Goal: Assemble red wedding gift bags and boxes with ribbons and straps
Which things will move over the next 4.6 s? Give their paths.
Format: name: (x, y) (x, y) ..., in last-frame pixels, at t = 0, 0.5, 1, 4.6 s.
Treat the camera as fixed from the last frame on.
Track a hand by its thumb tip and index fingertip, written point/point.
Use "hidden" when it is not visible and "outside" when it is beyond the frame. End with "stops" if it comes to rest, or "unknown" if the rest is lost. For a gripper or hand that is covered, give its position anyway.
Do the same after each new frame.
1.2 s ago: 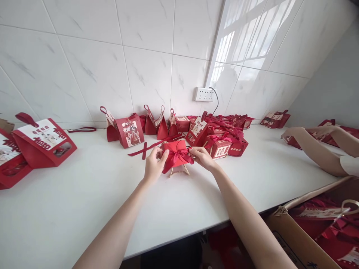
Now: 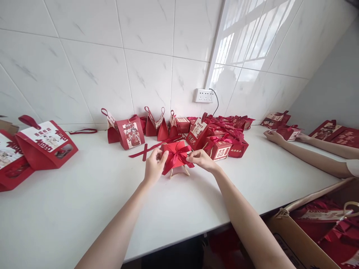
red gift box with ribbon bow and rope handle: (177, 156) (176, 156) (177, 157) (174, 150)

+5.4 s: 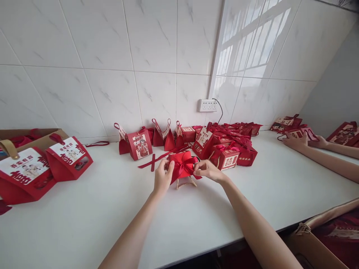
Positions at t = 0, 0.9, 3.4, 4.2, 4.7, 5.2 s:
left hand: (173, 159)/(170, 166) (173, 159)/(170, 166) (173, 157)/(170, 159) (172, 158)/(170, 162) (178, 161)/(170, 159) (178, 161)/(170, 158)

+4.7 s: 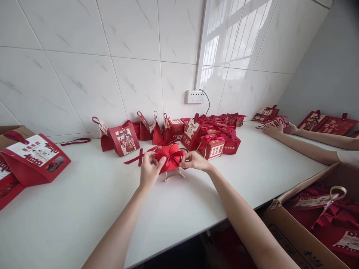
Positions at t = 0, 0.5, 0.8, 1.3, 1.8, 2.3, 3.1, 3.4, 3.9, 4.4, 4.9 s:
left hand: (164, 158)/(156, 157) (164, 158)/(156, 155) (159, 156)/(156, 157) (159, 155)/(157, 161) (168, 160)/(155, 150) (168, 159)/(158, 149) (164, 156)/(154, 151) (158, 154)/(156, 159) (155, 154)/(155, 160) (165, 157)/(158, 153) (160, 157)/(159, 155)
right hand: (179, 168)/(182, 168) (178, 169)/(182, 168) (178, 168)/(182, 169) (179, 169)/(183, 170) (177, 172)/(182, 173) (176, 175)/(181, 177) (179, 152)/(185, 159) (181, 150)/(182, 158) (181, 150)/(179, 155) (175, 173)/(177, 141) (175, 164)/(183, 138)

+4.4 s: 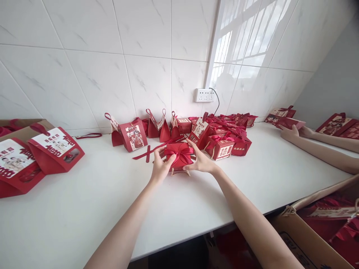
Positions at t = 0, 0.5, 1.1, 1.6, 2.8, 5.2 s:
red gift box with ribbon bow and rope handle: (179, 156) (180, 152) (182, 148) (182, 149) (191, 161) outside
left hand: (173, 153)/(166, 148) (168, 152)/(167, 151) (169, 151)/(167, 148) (163, 149)/(166, 148) (181, 166)/(178, 146) (331, 210)/(303, 179)
right hand: (182, 169)/(185, 137) (183, 161)/(191, 135) (183, 163)/(194, 133) (192, 150)/(198, 131) (204, 143)/(190, 140) outside

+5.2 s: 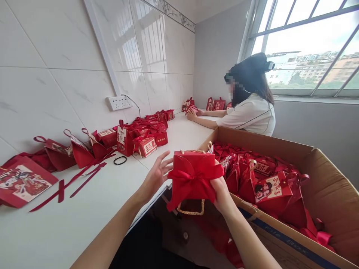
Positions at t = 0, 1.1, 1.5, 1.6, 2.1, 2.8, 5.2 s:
red gift box with ribbon bow and rope handle: (194, 178) (245, 184) (267, 139) (261, 135) (260, 141) (274, 156) hidden
left hand: (159, 167)/(171, 151) (200, 186)/(204, 174) (187, 178)/(194, 166) (187, 178)/(195, 167) (186, 176)/(194, 167) (186, 175)/(194, 167) (194, 188)/(196, 171)
right hand: (206, 173)/(202, 156) (254, 202)/(259, 165) (268, 148)/(282, 126) (262, 145)/(273, 123) (265, 151)/(271, 127) (279, 159)/(283, 147) (234, 127)/(236, 129)

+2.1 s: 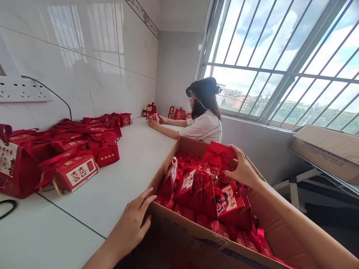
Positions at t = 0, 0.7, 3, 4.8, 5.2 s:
red gift box with ribbon bow and rope handle: (220, 157) (227, 167) hidden hidden hidden
left hand: (146, 212)/(157, 197) (146, 212)/(157, 197) (157, 230)/(159, 201) unknown
right hand: (225, 167)/(228, 144) (231, 170)/(231, 158) (198, 141)/(199, 143) (48, 216)/(47, 215) (52, 212)/(56, 210)

